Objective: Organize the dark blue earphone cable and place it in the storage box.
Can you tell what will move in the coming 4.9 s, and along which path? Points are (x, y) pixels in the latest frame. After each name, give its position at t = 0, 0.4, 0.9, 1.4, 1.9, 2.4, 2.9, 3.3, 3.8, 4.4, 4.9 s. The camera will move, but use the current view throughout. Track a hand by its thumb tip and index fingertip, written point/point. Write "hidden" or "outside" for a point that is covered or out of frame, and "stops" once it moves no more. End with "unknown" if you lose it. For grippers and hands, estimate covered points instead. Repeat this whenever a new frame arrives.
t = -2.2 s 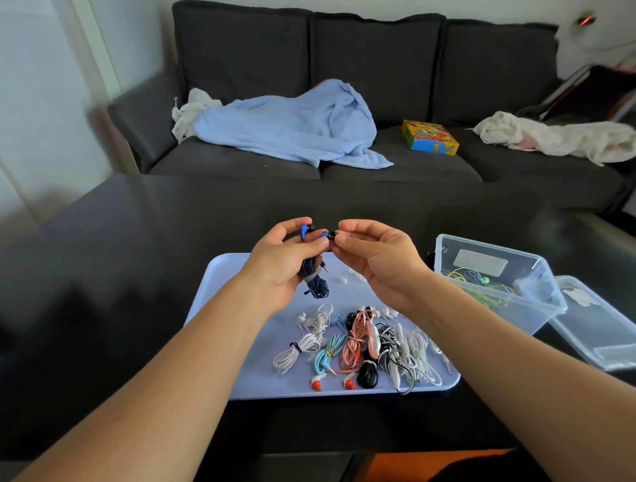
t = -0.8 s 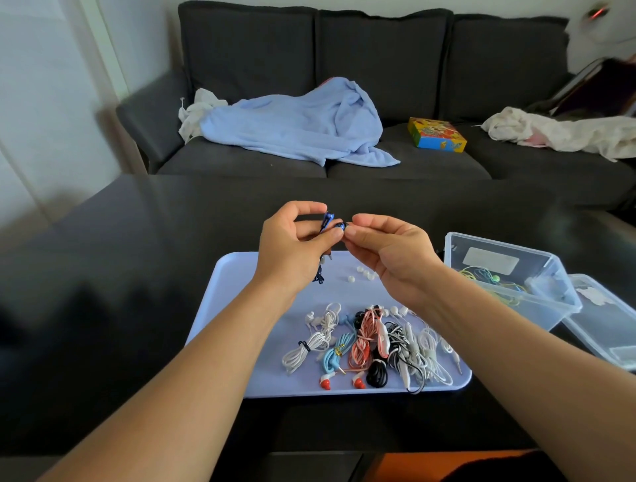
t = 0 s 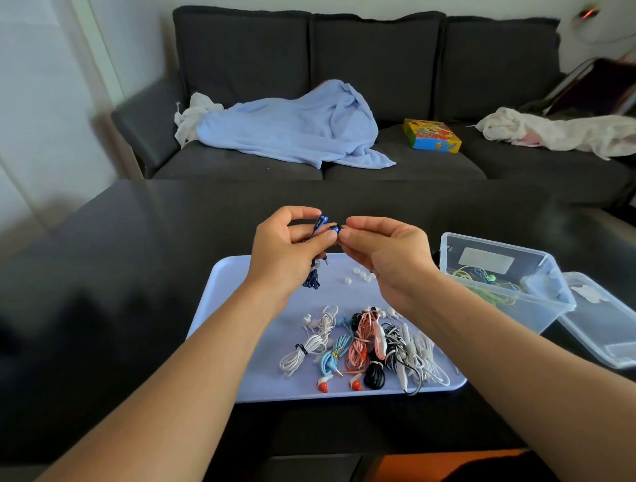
dark blue earphones: (315, 262) (314, 267) (316, 277) (316, 285) (315, 290) (307, 299) (309, 300) (328, 286) (345, 285) (363, 283) (390, 275)
left hand: (334, 233)/(321, 216) (327, 230)/(320, 214) (336, 239)/(330, 227) (346, 252)/(340, 234) (347, 259)/(342, 240) (342, 270)/(341, 256) (345, 270)/(346, 256) (357, 259)/(349, 237) (368, 254)/(368, 242) (377, 244)/(374, 242) (376, 243)/(378, 239)
right hand: (341, 237)/(346, 226) (342, 240)/(345, 225) (349, 245)/(347, 238) (351, 265)/(342, 248) (351, 270)/(342, 257) (342, 280)/(336, 266) (348, 277)/(341, 265) (367, 260)/(362, 242) (382, 253)/(370, 242) (390, 240)/(384, 238) (375, 279)/(384, 245)

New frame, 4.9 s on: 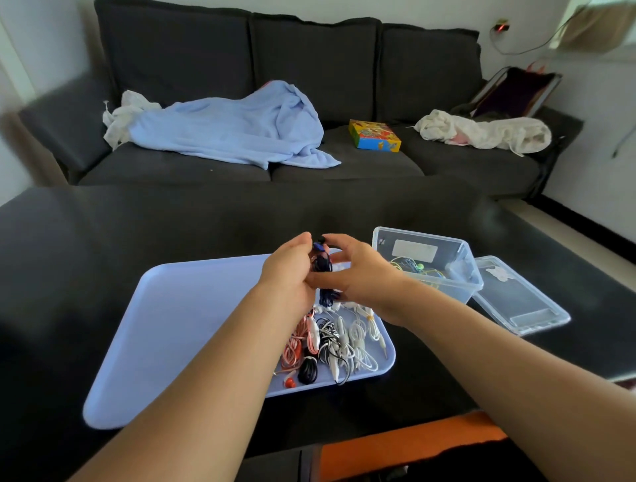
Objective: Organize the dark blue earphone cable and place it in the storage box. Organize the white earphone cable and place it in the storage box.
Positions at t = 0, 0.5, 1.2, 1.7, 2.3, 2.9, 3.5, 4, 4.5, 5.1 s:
dark blue earphones: (323, 271) (425, 229) (402, 268) stops
white earphones with black tie: (237, 355) (237, 355) (237, 355) (233, 356) (202, 313) (209, 299) (226, 295) (237, 293) stops
left hand: (307, 240)/(312, 236) (355, 234)/(367, 236) (285, 277)/(267, 297) (271, 337)/(238, 342) (242, 277)/(240, 295) (248, 267)/(252, 264) (265, 257)/(266, 260) (279, 261)/(279, 248) (276, 251)/(278, 254) (277, 249)/(278, 251)
right hand: (305, 276)/(315, 243) (426, 229)/(417, 201) (305, 293)/(295, 295) (296, 280)/(294, 283) (304, 258)/(301, 260) (287, 277)/(286, 276) (272, 248)/(271, 253) (280, 249)/(275, 255) (287, 247)/(279, 248) (286, 253)/(283, 251)

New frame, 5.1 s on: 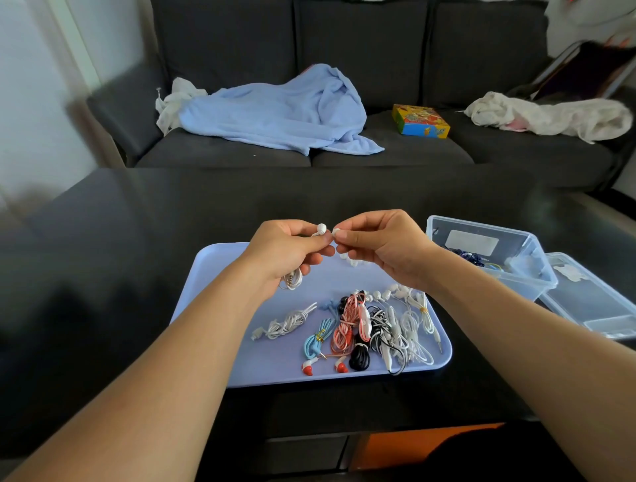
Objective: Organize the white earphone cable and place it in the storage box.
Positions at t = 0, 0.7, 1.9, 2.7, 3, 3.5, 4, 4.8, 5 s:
white earphones with black tie: (295, 273) (297, 273) (304, 265) (301, 260) (302, 247) (303, 248) stops
left hand: (331, 233)/(331, 235) (333, 230)/(335, 234) (339, 221)/(342, 229) (338, 226)/(323, 219) (335, 228)/(319, 219) (333, 229)/(329, 220) (332, 224)/(325, 216) (323, 218)/(322, 207) (318, 213)/(318, 205)
right hand: (340, 237)/(336, 235) (341, 235)/(336, 233) (344, 224)/(334, 222) (344, 228)/(329, 227) (339, 233)/(329, 229) (340, 229)/(329, 225) (346, 226)/(332, 222) (338, 224)/(328, 217) (338, 222)/(330, 218)

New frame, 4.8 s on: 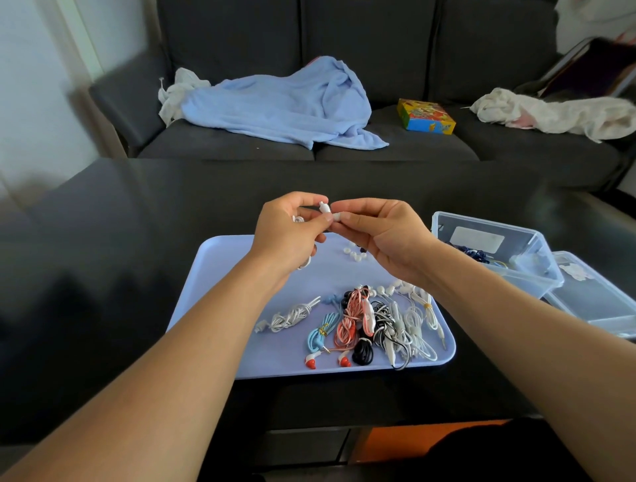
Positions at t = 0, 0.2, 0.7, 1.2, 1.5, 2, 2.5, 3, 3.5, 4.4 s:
white earphones with black tie: (305, 245) (305, 246) (293, 262) (292, 273) (292, 271) (303, 269) (306, 268) stops
small white ear tip: (336, 217) (333, 219) (310, 257) (306, 266) (304, 271) (321, 268) (326, 267) (322, 268) (324, 268) hidden
left hand: (329, 212)/(327, 200) (324, 206)/(323, 198) (313, 228)/(313, 226) (317, 244)/(325, 239) (317, 243)/(321, 238) (337, 239)/(338, 240) (339, 237)/(342, 239) (337, 239)/(341, 237) (341, 242)/(343, 240) (334, 229)/(338, 234)
right hand: (343, 217)/(334, 210) (343, 216)/(335, 212) (362, 240)/(361, 242) (353, 252)/(354, 257) (357, 233)/(353, 239) (348, 230)/(341, 237) (350, 234)/(342, 240) (347, 237)/(341, 241) (351, 236)/(346, 233) (348, 230)/(342, 230)

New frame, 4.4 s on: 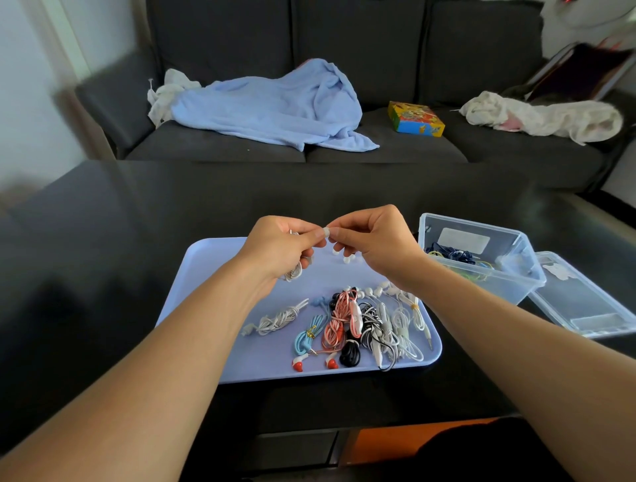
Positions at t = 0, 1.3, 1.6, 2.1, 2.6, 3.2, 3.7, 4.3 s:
white earphones with black tie: (294, 266) (289, 267) (289, 264) (287, 265) (294, 263) (298, 265) (298, 263) (307, 261)
small white ear tip: (327, 233) (327, 227) (327, 224) (323, 227) (325, 222) (330, 225) (332, 227) (314, 226)
left hand: (322, 231)/(325, 236) (331, 233)/(330, 241) (331, 233)/(329, 233) (327, 232)/(324, 236) (330, 222)/(325, 224) (338, 229)/(332, 227) (336, 229)/(329, 221) (320, 242)/(318, 232)
right hand: (336, 232)/(330, 232) (317, 242)/(327, 230) (320, 237)/(327, 228) (320, 238)/(320, 225) (324, 234)/(320, 218) (329, 232)/(324, 221) (334, 231)/(327, 233) (343, 235)/(324, 231)

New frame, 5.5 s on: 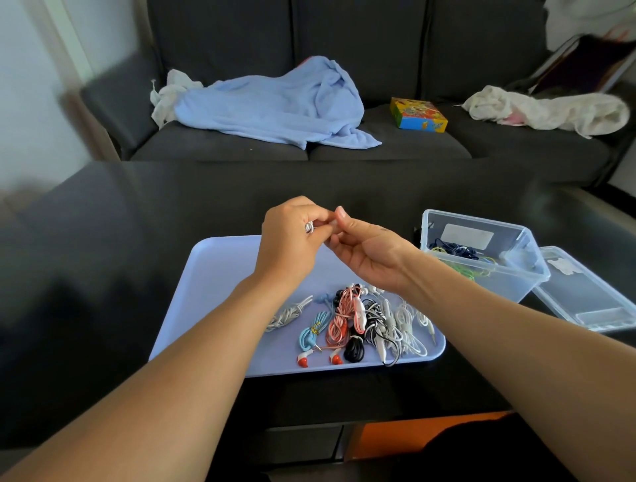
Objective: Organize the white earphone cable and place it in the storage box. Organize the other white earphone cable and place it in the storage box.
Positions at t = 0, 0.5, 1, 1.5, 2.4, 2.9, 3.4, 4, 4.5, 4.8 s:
white earphones with black tie: (309, 229) (328, 222) (384, 247) (468, 218) (498, 278) (487, 275) stops
white bundled earphones: (287, 315) (287, 315) hidden hidden hidden (280, 323) (296, 248) (282, 239) (287, 232) (291, 231)
small white ear tip: hidden (352, 206) (374, 200) hidden hidden hidden hidden hidden hidden hidden
left hand: (337, 222)/(335, 223) (354, 216)/(353, 205) (380, 197)/(392, 212) (406, 188)/(416, 198) (378, 232)/(386, 245) (301, 325)/(279, 309) (306, 234)/(315, 241) (303, 252)/(308, 243) (312, 244)/(312, 236) (313, 238)/(316, 237)
right hand: (334, 212)/(323, 221) (374, 192)/(343, 209) (376, 218)/(365, 252) (457, 195)/(454, 191) (472, 219)/(488, 238) (345, 259)/(345, 259) (356, 246)/(356, 243) (354, 255)/(350, 259) (330, 238)/(329, 232) (322, 236)/(314, 230)

